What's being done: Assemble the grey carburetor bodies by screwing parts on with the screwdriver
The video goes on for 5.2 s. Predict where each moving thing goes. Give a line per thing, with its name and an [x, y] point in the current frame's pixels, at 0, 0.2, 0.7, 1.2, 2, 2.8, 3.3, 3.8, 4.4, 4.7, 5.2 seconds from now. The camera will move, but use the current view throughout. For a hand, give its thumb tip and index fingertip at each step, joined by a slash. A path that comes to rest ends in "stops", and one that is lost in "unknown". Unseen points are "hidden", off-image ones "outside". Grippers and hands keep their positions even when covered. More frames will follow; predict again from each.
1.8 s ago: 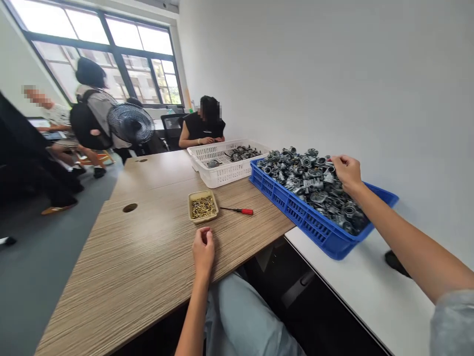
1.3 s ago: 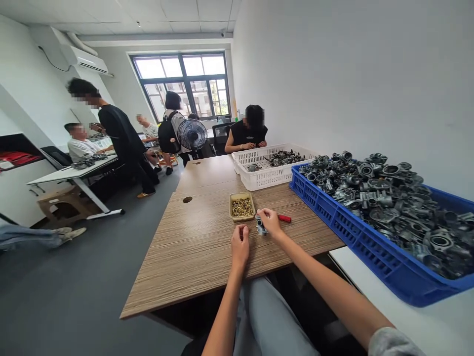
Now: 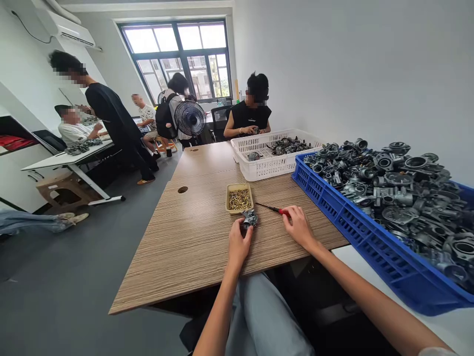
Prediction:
left hand: [250, 226]/[247, 220] [252, 227]/[247, 220] [249, 227]/[247, 218] [249, 227]/[246, 218] [244, 226]/[242, 216] [236, 204]/[238, 202] [238, 202]/[239, 201] [239, 203]/[239, 202] [242, 198]/[245, 198] [243, 197]/[246, 197] [246, 198]/[247, 197]

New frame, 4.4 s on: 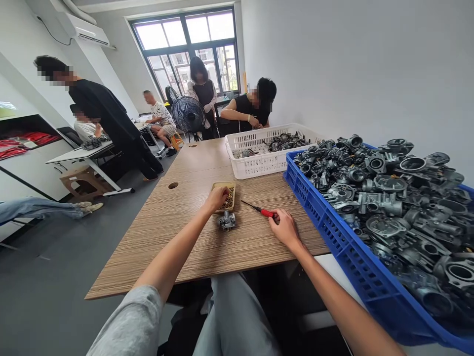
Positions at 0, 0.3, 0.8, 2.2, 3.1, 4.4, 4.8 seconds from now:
small brass screw: hidden hidden hidden [232, 234] [230, 249] [231, 245] hidden
left hand: [225, 197]/[229, 197] [226, 196]/[230, 196] [229, 197]/[231, 196] [231, 235]/[226, 235] [231, 247]/[226, 249] [231, 249]/[233, 246] [224, 233]/[224, 232]
right hand: [271, 217]/[269, 215] [271, 217]/[269, 215] [271, 217]/[269, 215] [239, 239]/[237, 237] [232, 250]/[233, 251] [228, 242]/[233, 250] [242, 226]/[244, 235]

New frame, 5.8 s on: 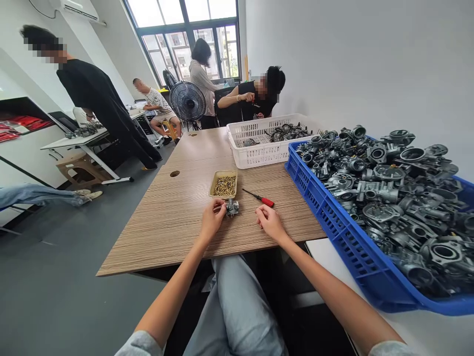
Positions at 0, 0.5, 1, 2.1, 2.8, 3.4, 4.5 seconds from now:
grey carburetor body: [232, 208] [239, 215] [238, 223] [240, 225] [238, 215] [239, 216] [232, 214]
red-handled screwdriver: [260, 198] [260, 198] [260, 198] [260, 198] [260, 198] [263, 200] [258, 208]
left hand: [227, 204]/[225, 205] [233, 220]/[233, 220] [229, 228]/[230, 228] [235, 221]/[240, 219] [245, 222]/[236, 208] [245, 219]/[243, 205] [235, 215]/[234, 203]
right hand: [256, 209]/[257, 215] [248, 217]/[248, 208] [239, 229]/[239, 214] [245, 229]/[238, 217] [271, 206]/[270, 195] [268, 204]/[266, 206] [259, 204]/[264, 212]

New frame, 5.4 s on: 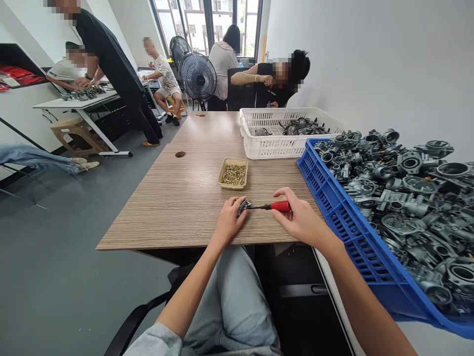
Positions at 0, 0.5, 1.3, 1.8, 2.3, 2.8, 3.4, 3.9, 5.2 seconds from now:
right hand: [272, 211]/[273, 201] [274, 208]/[281, 208] [275, 210]/[280, 207] [276, 214]/[275, 208] [276, 210]/[281, 208] [277, 213]/[278, 209] [276, 210]/[281, 209] [276, 208]/[283, 209] [275, 214]/[278, 209]

